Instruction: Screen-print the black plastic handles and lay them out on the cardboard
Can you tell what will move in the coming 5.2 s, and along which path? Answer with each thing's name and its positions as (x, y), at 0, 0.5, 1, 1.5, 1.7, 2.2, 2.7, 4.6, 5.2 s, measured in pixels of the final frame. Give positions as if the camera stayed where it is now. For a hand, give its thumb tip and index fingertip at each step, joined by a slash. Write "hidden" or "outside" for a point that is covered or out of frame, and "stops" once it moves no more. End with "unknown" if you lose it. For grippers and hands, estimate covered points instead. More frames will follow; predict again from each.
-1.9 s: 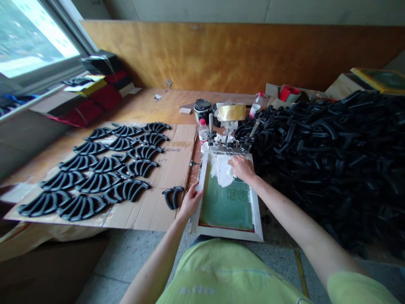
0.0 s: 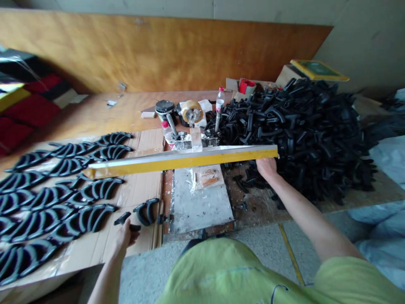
screen-printing frame with green mesh: (187, 159) (187, 159) (198, 158) (202, 193) (202, 191) (203, 193) (201, 190) (203, 185) (204, 191)
small wooden squeegee: (196, 138) (196, 138) (196, 138) (196, 138) (189, 161) (190, 176) (193, 145) (193, 145) (196, 162)
black plastic handle: hidden (258, 161) (204, 176) hidden hidden hidden hidden (118, 228) (118, 228)
right hand: (252, 161)/(247, 160) (253, 160)/(252, 156) (209, 180)/(202, 177) (208, 155)/(203, 143) (200, 161)/(198, 162) (205, 175)/(201, 178) (209, 145)/(205, 136) unknown

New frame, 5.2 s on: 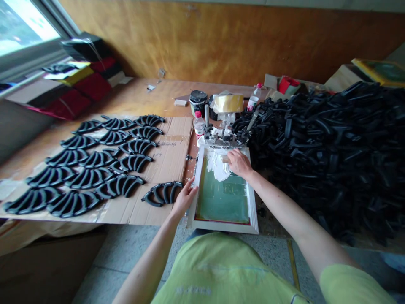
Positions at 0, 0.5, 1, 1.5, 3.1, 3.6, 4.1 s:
screen-printing frame with green mesh: (224, 187) (224, 187) (225, 188) (238, 150) (233, 142) stops
small wooden squeegee: (225, 158) (227, 179) (226, 167) (225, 130) stops
nested bunch of black plastic handles: (163, 193) (163, 193) (163, 193) (163, 193) (145, 196) (143, 193) (145, 192)
left hand: (198, 187)/(194, 179) (197, 188)/(195, 179) (197, 187)/(195, 179) (184, 142)/(193, 139) (143, 203)/(148, 207) (154, 199)/(150, 195) (167, 196)/(159, 191)
right hand: (231, 160)/(228, 161) (234, 179)/(229, 181) (228, 170)/(221, 167) (245, 160)/(245, 156) (167, 194)/(169, 190) stops

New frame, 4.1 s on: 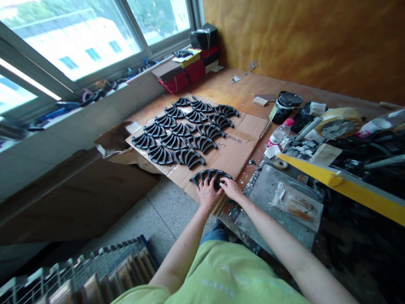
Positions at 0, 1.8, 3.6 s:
small wooden squeegee: (325, 155) (325, 155) (314, 183)
nested bunch of black plastic handles: (211, 177) (253, 122) (253, 122)
right hand: (221, 184)/(221, 180) (365, 273)/(348, 258) (306, 184)/(305, 183)

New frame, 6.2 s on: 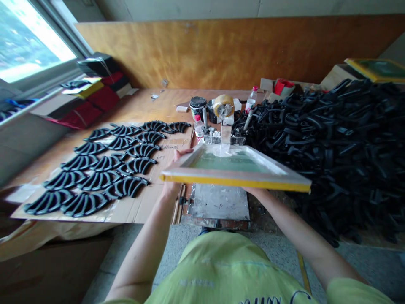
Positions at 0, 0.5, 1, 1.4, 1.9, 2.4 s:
screen-printing frame with green mesh: (229, 165) (223, 186) (223, 185) (223, 172) (232, 144) (232, 144)
small wooden squeegee: (226, 134) (222, 155) (220, 173) (227, 132) stops
left hand: (177, 153)/(190, 154) (198, 185)/(195, 179) (198, 186)/(195, 180) (181, 160)/(192, 160) (208, 182)/(215, 188) unknown
right hand: (236, 174)/(233, 167) (224, 160)/(222, 159) (227, 174)/(222, 176) (245, 140)/(245, 135) (224, 186)/(219, 183) (256, 180)/(252, 176)

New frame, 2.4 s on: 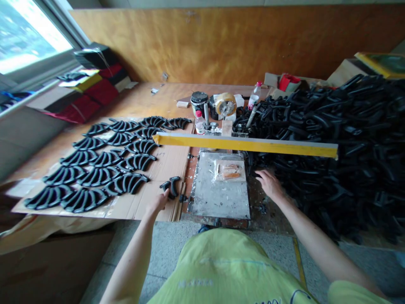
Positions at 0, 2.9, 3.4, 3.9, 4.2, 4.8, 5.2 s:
screen-printing frame with green mesh: (237, 144) (237, 144) (237, 144) (231, 175) (225, 184) stops
small wooden squeegee: (227, 128) (227, 128) (227, 128) (227, 128) (227, 145) (222, 163) (222, 149)
black plastic handle: hidden (280, 162) (241, 167) hidden hidden hidden hidden
right hand: (258, 178)/(254, 174) (275, 167)/(271, 167) (246, 171)/(242, 167) (252, 160)/(246, 154) (230, 150)/(228, 143) (229, 168)/(226, 170) (224, 155)/(219, 145)

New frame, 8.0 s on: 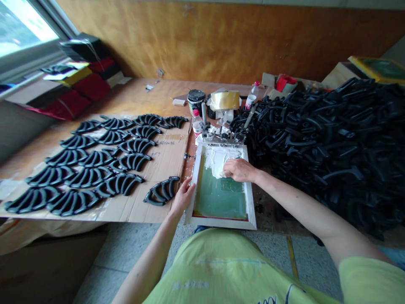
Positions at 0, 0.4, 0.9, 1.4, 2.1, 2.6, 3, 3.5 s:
screen-printing frame with green mesh: (221, 184) (222, 185) (233, 140) (236, 138) stops
small wooden squeegee: (223, 173) (224, 159) (224, 126) stops
black plastic handle: hidden hidden (225, 170) (179, 196) (144, 206) hidden hidden hidden
left hand: (195, 184)/(193, 178) (195, 183)/(192, 176) (176, 138)/(188, 137) (175, 193)/(184, 197) (150, 205)/(152, 212) (158, 202)/(156, 197) (154, 198)/(154, 195) (155, 198)/(154, 193)
right hand: (228, 173)/(226, 175) (222, 164)/(218, 158) (243, 159)/(243, 155) (238, 185)/(233, 180) (231, 173)/(224, 170) (177, 188)/(173, 185) (168, 192)/(170, 189) (163, 197)/(161, 188)

